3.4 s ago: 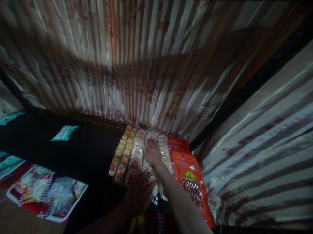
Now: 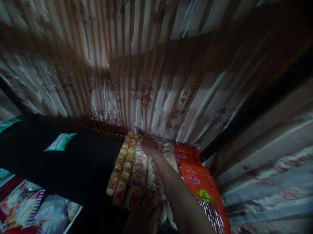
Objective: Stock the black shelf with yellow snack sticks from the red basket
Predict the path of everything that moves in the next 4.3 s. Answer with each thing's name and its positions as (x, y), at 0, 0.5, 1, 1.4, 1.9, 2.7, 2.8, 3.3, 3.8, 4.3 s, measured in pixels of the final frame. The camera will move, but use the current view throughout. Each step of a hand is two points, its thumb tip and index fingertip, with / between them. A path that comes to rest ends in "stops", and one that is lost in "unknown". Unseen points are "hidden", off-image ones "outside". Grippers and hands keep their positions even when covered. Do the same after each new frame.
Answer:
left hand: (158, 213)/(164, 201) (159, 218)/(165, 203) (157, 220)/(165, 205) (159, 220)/(166, 205) (160, 223)/(166, 206) (157, 221)/(165, 207) stops
right hand: (141, 140)/(141, 139) (159, 145)/(161, 141) (162, 147)/(162, 145) (157, 148)/(154, 145) (167, 156)/(166, 149) (164, 158)/(166, 150) (164, 158)/(166, 150) (164, 158)/(167, 150) (162, 164)/(166, 156) (161, 163)/(165, 155)

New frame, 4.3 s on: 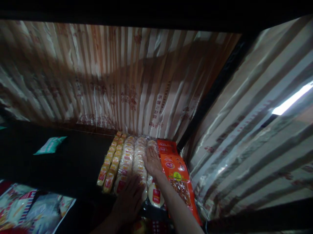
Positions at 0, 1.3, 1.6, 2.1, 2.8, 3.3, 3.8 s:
right hand: (143, 155)/(148, 148) (137, 150)/(141, 144) (142, 151)/(143, 144) (155, 173)/(156, 163) (150, 207)/(154, 191) (150, 206)/(154, 190) outside/(135, 218)

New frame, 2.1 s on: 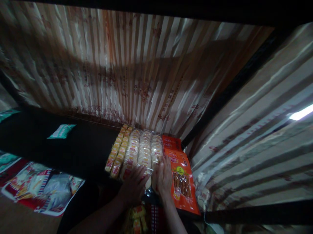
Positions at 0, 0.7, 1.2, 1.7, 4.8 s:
left hand: (143, 187)/(150, 176) (144, 186)/(149, 176) (143, 187)/(151, 178) (143, 187)/(150, 178) (119, 208)/(119, 207)
right hand: (161, 165)/(162, 156) (154, 194)/(158, 181) (154, 193)/(159, 180) (144, 216)/(141, 201) unknown

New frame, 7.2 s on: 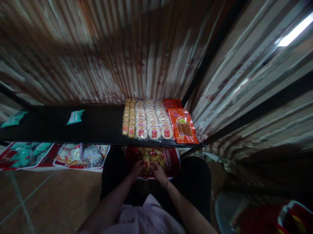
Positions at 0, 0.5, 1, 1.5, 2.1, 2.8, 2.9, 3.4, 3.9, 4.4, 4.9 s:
yellow snack stick packet: (147, 164) (146, 162) (148, 162) (146, 163) (143, 162) (138, 162) (138, 162) (138, 163) (137, 163) (140, 162) (140, 157)
left hand: (147, 165)/(147, 162) (147, 166)/(147, 162) (147, 165)/(148, 161) (145, 164)/(144, 162) (143, 164)/(142, 162) (140, 164)/(140, 161) (139, 164)/(140, 162) (137, 165)/(139, 162) (138, 164)/(139, 160) stops
right hand: (148, 166)/(148, 164) (148, 166)/(148, 163) (150, 164)/(149, 162) (148, 163)/(150, 162) (147, 163)/(147, 163) (142, 166)/(141, 165) (142, 165)/(141, 165) (142, 164)/(142, 164) (140, 164)/(138, 164) (144, 163)/(142, 163) (140, 160)/(140, 160)

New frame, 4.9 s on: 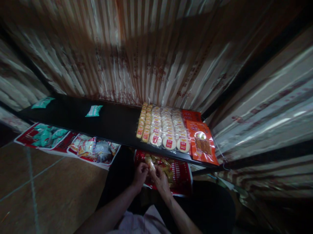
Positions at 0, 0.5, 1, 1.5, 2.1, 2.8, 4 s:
yellow snack stick packet: (151, 165) (147, 158) (141, 146) (139, 138) stops
left hand: (148, 170)/(147, 168) (142, 164)/(144, 159) (137, 154)/(139, 147) (135, 144)/(137, 137) (135, 143)/(138, 136) (136, 141)/(137, 136) (137, 140)/(137, 135)
right hand: (151, 168)/(150, 167) (149, 162)/(149, 160) (143, 151)/(144, 148) (141, 143)/(143, 138) (142, 143)/(143, 136) (146, 142)/(144, 137) (146, 143)/(144, 137)

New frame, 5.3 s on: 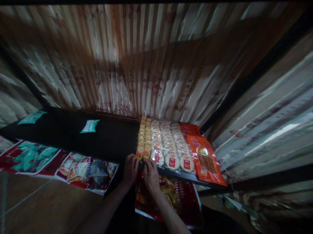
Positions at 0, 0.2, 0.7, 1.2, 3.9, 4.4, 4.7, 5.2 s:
left hand: (136, 161)/(138, 158) (136, 161)/(137, 158) (145, 189)/(149, 191) (148, 223)/(148, 219) (153, 207)/(154, 204) (154, 202)/(151, 199) (153, 202)/(150, 196) (148, 204)/(149, 193)
right hand: (147, 166)/(143, 161) (147, 167)/(143, 162) (149, 193)/(143, 191) (151, 210)/(148, 210) (152, 191)/(151, 193) unknown

